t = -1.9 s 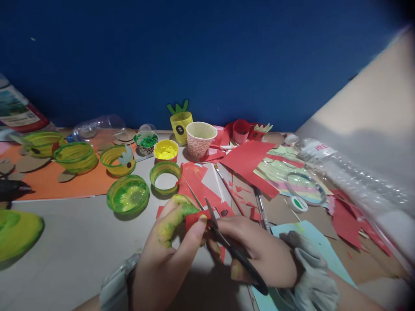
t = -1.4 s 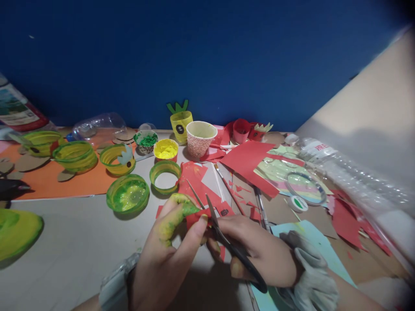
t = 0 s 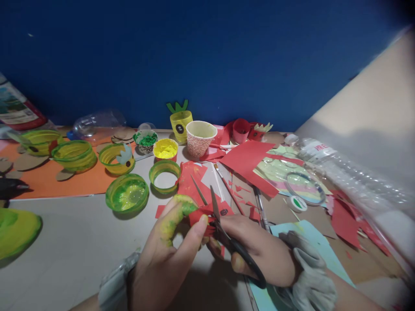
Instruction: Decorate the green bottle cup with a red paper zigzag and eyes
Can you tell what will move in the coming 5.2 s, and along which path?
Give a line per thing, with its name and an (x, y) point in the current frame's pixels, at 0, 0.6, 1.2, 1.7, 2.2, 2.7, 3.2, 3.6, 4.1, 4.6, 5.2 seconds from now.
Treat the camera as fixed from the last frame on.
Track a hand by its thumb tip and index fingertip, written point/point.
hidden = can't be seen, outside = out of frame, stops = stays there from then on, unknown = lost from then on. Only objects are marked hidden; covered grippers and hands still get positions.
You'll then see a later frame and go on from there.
red paper zigzag piece: (201, 216) (202, 218) (202, 218) (199, 217) (197, 215) (196, 213) (195, 213) stops
left hand: (198, 219)/(204, 229) (195, 212)/(200, 230) (194, 210)/(202, 228) (191, 211)/(202, 226) (191, 212)/(200, 220) (188, 209)/(197, 223) (186, 209)/(196, 223) (189, 208)/(197, 219) (190, 207)/(197, 219) (186, 207)/(195, 219) (186, 208)/(196, 216)
right hand: (230, 265)/(222, 253) (233, 269)/(218, 254) (230, 266)/(215, 253) (230, 271)/(213, 255) (228, 272)/(212, 256) (228, 275)/(212, 257) (228, 273)/(222, 256) (226, 272)/(225, 258) stops

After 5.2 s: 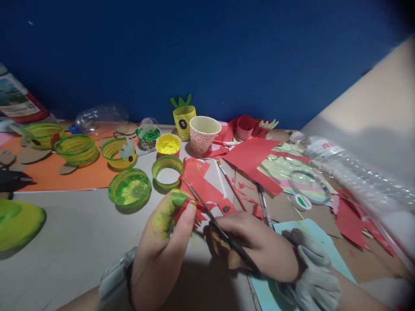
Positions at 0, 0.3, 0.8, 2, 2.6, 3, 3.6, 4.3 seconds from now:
red paper zigzag piece: (196, 208) (195, 208) (195, 209) (189, 209) stops
left hand: (189, 204)/(200, 212) (189, 200)/(202, 211) (189, 200)/(201, 205) (199, 204)/(210, 209) (198, 208)/(208, 210) (199, 206)/(208, 205) (200, 207)/(205, 208) (200, 208)/(202, 212)
right hand: (229, 267)/(230, 252) (212, 253)/(230, 251) (216, 249)/(228, 253) (220, 265)/(227, 252) (225, 268)/(227, 254) (218, 264)/(227, 253) (219, 267)/(226, 255) (209, 254)/(227, 254)

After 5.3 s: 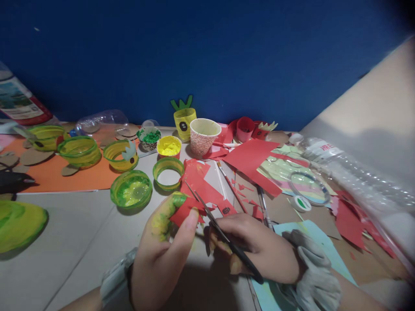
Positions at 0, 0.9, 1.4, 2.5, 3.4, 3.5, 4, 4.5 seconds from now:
black-handled scissors: (218, 229) (241, 201) (239, 207) (223, 223) (220, 227) stops
red paper zigzag piece: (186, 211) (212, 238) (213, 232) (185, 192) (197, 197) stops
left hand: (199, 208)/(205, 203) (215, 234)/(223, 234) (215, 217)/(216, 225) (191, 214)/(198, 215) (200, 221)/(207, 233) (200, 222)/(208, 229) (200, 218)/(208, 225) (198, 219)/(205, 227)
right hand: (231, 273)/(218, 255) (218, 241)/(224, 226) (213, 240)/(221, 231) (224, 266)/(215, 249) (232, 271)/(218, 253) (228, 270)/(218, 253) (233, 268)/(218, 254) (229, 266)/(217, 253)

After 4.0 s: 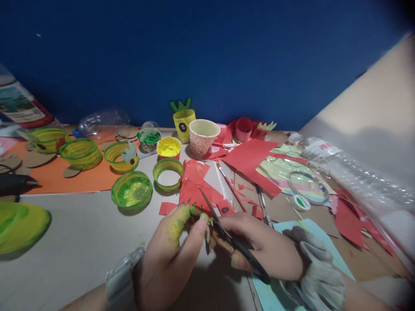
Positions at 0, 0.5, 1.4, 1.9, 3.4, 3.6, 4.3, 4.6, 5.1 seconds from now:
black-handled scissors: (219, 225) (218, 225) (217, 224) (217, 224) (217, 224) (218, 226) (244, 185) (245, 190) (245, 191)
red paper zigzag piece: (196, 196) (196, 195) (194, 195) (193, 197) (192, 202) (192, 201) (214, 217) stops
left hand: (199, 218)/(208, 225) (198, 218)/(205, 227) (199, 215)/(205, 224) (198, 217)/(201, 224) (197, 220)/(202, 221) (197, 220)/(201, 227) (210, 236)/(210, 240) (211, 237)/(211, 234) (222, 238)/(217, 234)
right hand: (232, 265)/(218, 253) (228, 264)/(217, 252) (226, 261)/(219, 252) (227, 261)/(217, 250) (217, 256)/(227, 249) (221, 261)/(226, 249) (227, 206)/(225, 212) (220, 220)/(225, 212) (219, 221)/(225, 213)

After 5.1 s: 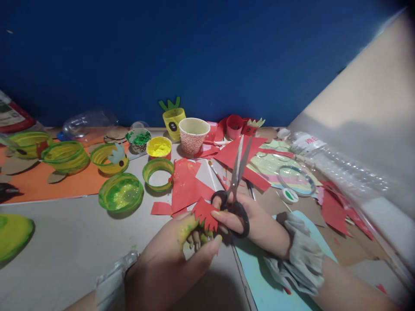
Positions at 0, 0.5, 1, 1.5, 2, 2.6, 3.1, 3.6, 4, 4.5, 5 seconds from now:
black-handled scissors: (233, 187) (233, 188) (235, 187) (237, 187) (241, 186) (241, 193) (247, 190) (264, 168) (245, 189) (250, 195) (265, 179)
red paper zigzag piece: (206, 215) (203, 215) (203, 210) (205, 209) (205, 214) (208, 226) (206, 215) (201, 211) (209, 233) (210, 221) (196, 202)
left hand: (213, 235)/(209, 232) (197, 213)/(201, 225) (187, 207)/(194, 210) (198, 215)/(202, 224) (197, 216)/(200, 214) (200, 223)/(204, 231) (204, 219)/(206, 224) (199, 213)/(202, 221) (206, 228)/(200, 250) (210, 225)/(208, 231) (193, 208)/(192, 232)
right hand: (208, 219)/(215, 210) (208, 217)/(216, 214) (209, 218)/(217, 215) (211, 216)/(218, 211) (213, 206)/(215, 208) (208, 226)/(218, 220) (213, 211)/(220, 214) (257, 182)/(220, 187) (217, 216)/(215, 211) (213, 208)/(223, 214) (245, 196)/(221, 175)

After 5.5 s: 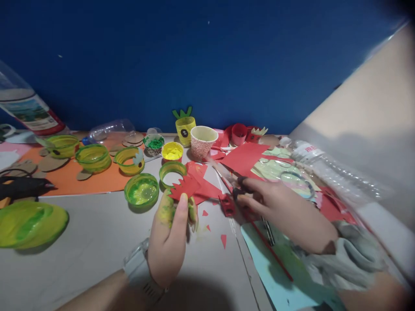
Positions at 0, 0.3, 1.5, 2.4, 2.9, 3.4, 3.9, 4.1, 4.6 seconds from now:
black-handled scissors: (235, 185) (231, 184) hidden (247, 171) stops
red paper zigzag piece: (185, 187) (191, 187) (199, 184) (200, 175) (203, 169) stops
green painted bottle-bottom cup: (142, 192) (142, 192) (142, 192) (142, 192) (142, 192) (142, 192) (142, 192) (142, 192) (151, 225)
left hand: (182, 194)/(191, 216) (187, 195)/(191, 216) (196, 201)/(200, 211) (212, 218)/(211, 229) (223, 275)/(233, 277) (145, 212)/(132, 176) unknown
right hand: (241, 192)/(243, 196) (249, 187)/(250, 189) (205, 183)/(215, 188) (206, 166)/(210, 171) (208, 161)/(214, 167) stops

